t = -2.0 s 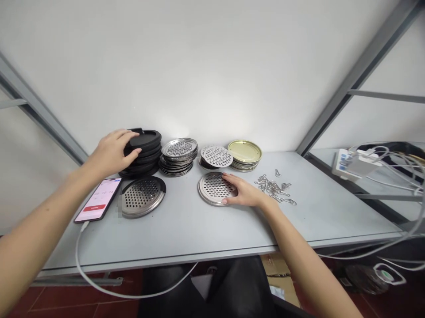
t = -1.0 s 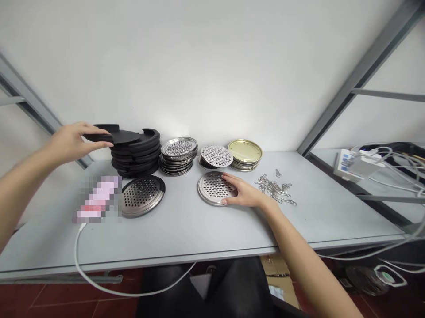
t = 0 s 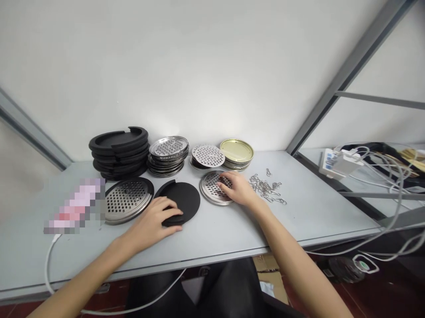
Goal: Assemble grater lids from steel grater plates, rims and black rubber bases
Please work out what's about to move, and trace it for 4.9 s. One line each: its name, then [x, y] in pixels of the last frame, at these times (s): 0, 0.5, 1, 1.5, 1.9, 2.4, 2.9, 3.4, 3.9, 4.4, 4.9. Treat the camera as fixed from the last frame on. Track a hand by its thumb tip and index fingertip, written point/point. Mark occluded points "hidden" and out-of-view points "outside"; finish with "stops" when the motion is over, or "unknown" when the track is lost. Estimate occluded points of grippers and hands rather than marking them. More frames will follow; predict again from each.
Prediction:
black rubber base: [177, 202] [181, 197] [182, 196] [181, 198] [181, 198] [183, 198] [187, 202] [189, 196] [190, 198] stops
rimmed steel grater lid: [218, 187] [218, 187] [220, 185] [207, 189] [202, 192] [201, 192] [198, 198] [202, 192] [200, 195] stops
left hand: [181, 227]/[183, 215] [184, 197]/[187, 193] [184, 204]/[185, 187] [185, 204]/[185, 182] [185, 203]/[189, 190] [184, 205]/[186, 191] [186, 227]/[189, 183] [187, 217]/[184, 181] [186, 221]/[186, 187] stops
right hand: [218, 183]/[218, 178] [212, 199]/[213, 177] [212, 198]/[204, 190] [206, 203]/[194, 197] [204, 202]/[198, 188] [212, 185]/[211, 180] [209, 214]/[205, 180] [212, 214]/[210, 175] [212, 218]/[207, 178] [212, 219]/[206, 178] [215, 216]/[208, 180]

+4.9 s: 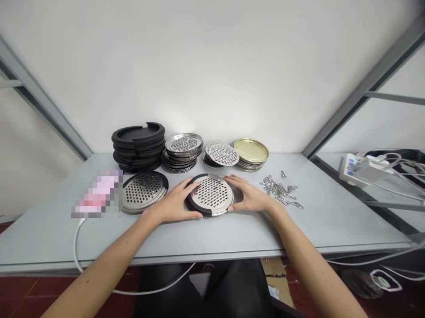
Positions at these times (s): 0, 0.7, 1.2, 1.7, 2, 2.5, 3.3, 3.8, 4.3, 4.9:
black rubber base: [205, 196] [205, 196] [204, 197] [205, 195] [205, 195] [205, 195] [205, 194] [208, 192] [206, 190] [206, 186]
rimmed steel grater lid: [211, 193] [211, 193] [210, 193] [209, 191] [209, 191] [210, 192] [208, 191] [211, 188] [209, 186] [209, 182]
left hand: [201, 218]/[201, 182] [202, 218]/[202, 184] [203, 219]/[196, 171] [203, 216]/[198, 173] [203, 215]/[197, 174] [200, 212]/[200, 180] [201, 211]/[199, 182] [203, 207]/[205, 185] [202, 207]/[203, 182] [199, 198]/[204, 181]
right hand: [228, 214]/[222, 178] [225, 214]/[219, 177] [224, 214]/[218, 177] [221, 213]/[217, 177] [222, 213]/[218, 177] [223, 212]/[218, 176] [219, 212]/[217, 176] [223, 207]/[219, 178] [227, 189]/[221, 176] [228, 188]/[228, 167]

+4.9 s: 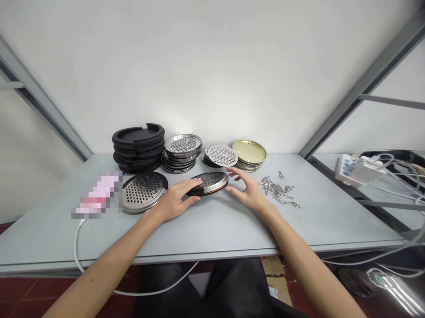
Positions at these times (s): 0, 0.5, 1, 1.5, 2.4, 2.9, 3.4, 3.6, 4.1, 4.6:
black rubber base: [205, 186] [206, 188] [206, 189] [205, 189] [206, 187] [190, 195] [140, 191] [138, 191] [141, 190] [143, 189]
rimmed steel grater lid: [208, 182] [208, 184] [208, 186] [207, 186] [209, 183] [196, 186] [139, 183] [138, 186] [140, 185] [142, 183]
left hand: [198, 197]/[203, 181] [200, 201]/[205, 185] [200, 204]/[205, 187] [202, 205]/[207, 187] [198, 199]/[204, 183] [179, 212]/[181, 192] [142, 201]/[145, 187] [151, 203]/[155, 191] [157, 198]/[155, 187] [186, 198]/[192, 194]
right hand: [227, 188]/[226, 168] [224, 196]/[218, 181] [223, 196]/[217, 182] [222, 196]/[217, 182] [230, 187]/[223, 175] [235, 175]/[226, 173] [230, 179]/[224, 179] [230, 180]/[224, 180] [230, 181]/[223, 181] [228, 183]/[223, 181]

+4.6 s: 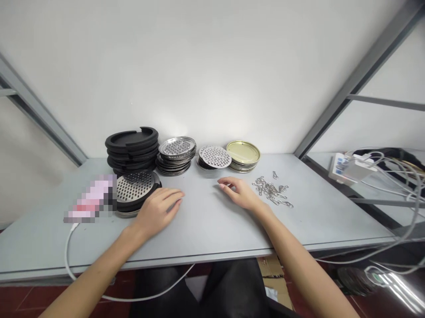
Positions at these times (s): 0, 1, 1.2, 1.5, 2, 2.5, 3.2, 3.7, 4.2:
gold metal rimmed plate: [242, 152] [242, 152] [242, 152] [242, 152] [242, 152] [242, 152] [242, 151] [265, 140] [207, 185]
left hand: [178, 201]/[185, 196] [195, 194]/[200, 191] [196, 194]/[201, 192] [188, 190]/[197, 188] [192, 192]/[198, 190] [193, 192]/[199, 192] [194, 193]/[199, 193] [193, 193]/[199, 193] [196, 193]/[200, 184]
right hand: [221, 185]/[217, 183] [225, 188]/[218, 188] [226, 187]/[219, 188] [224, 186]/[220, 187] [225, 182]/[226, 164] [222, 185]/[224, 164] [241, 161]/[238, 162] [296, 133]/[285, 137] [224, 180]/[219, 181]

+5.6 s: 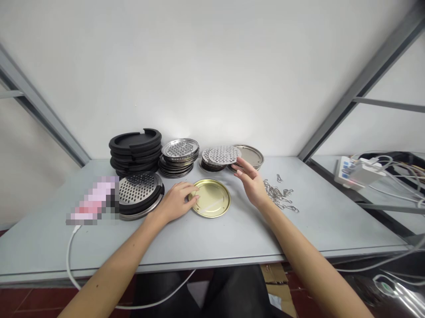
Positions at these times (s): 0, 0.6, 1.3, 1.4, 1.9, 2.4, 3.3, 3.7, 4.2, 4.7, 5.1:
flat perforated steel disc: [224, 155] [219, 189] [225, 170] [227, 168] [215, 183] [208, 187] [203, 188] [203, 191] [203, 192] [205, 196] [205, 198]
left hand: [198, 197]/[201, 192] [204, 206]/[201, 180] [201, 204]/[201, 182] [198, 198]/[201, 184] [192, 188]/[199, 182] [193, 185]/[194, 186] [189, 185]/[191, 185] [189, 186]/[190, 187] [189, 189]/[190, 189] [191, 192]/[192, 188] [191, 194]/[193, 186]
right hand: [237, 171]/[237, 158] [231, 176]/[230, 173] [242, 169]/[241, 162] [243, 168]/[242, 162] [231, 177]/[229, 172] [222, 182]/[221, 177] [219, 185]/[214, 179] [218, 187]/[213, 181] [218, 189]/[213, 182] [221, 193]/[212, 184] [221, 194]/[212, 186]

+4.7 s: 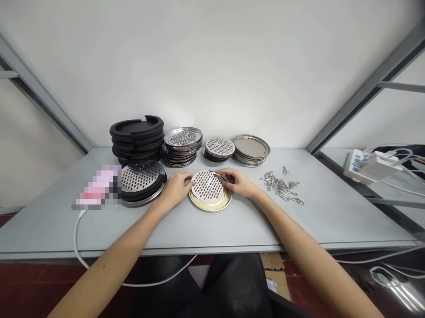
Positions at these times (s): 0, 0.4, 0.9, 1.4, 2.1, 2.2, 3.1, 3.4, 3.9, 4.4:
right hand: [224, 183]/[214, 174] [224, 184]/[214, 176] [224, 184]/[217, 175] [226, 177]/[220, 174] [223, 184]/[216, 181] [223, 183]/[217, 181] [227, 184]/[216, 183] [222, 183]/[220, 186] [220, 181]/[219, 184] [226, 173]/[222, 174]

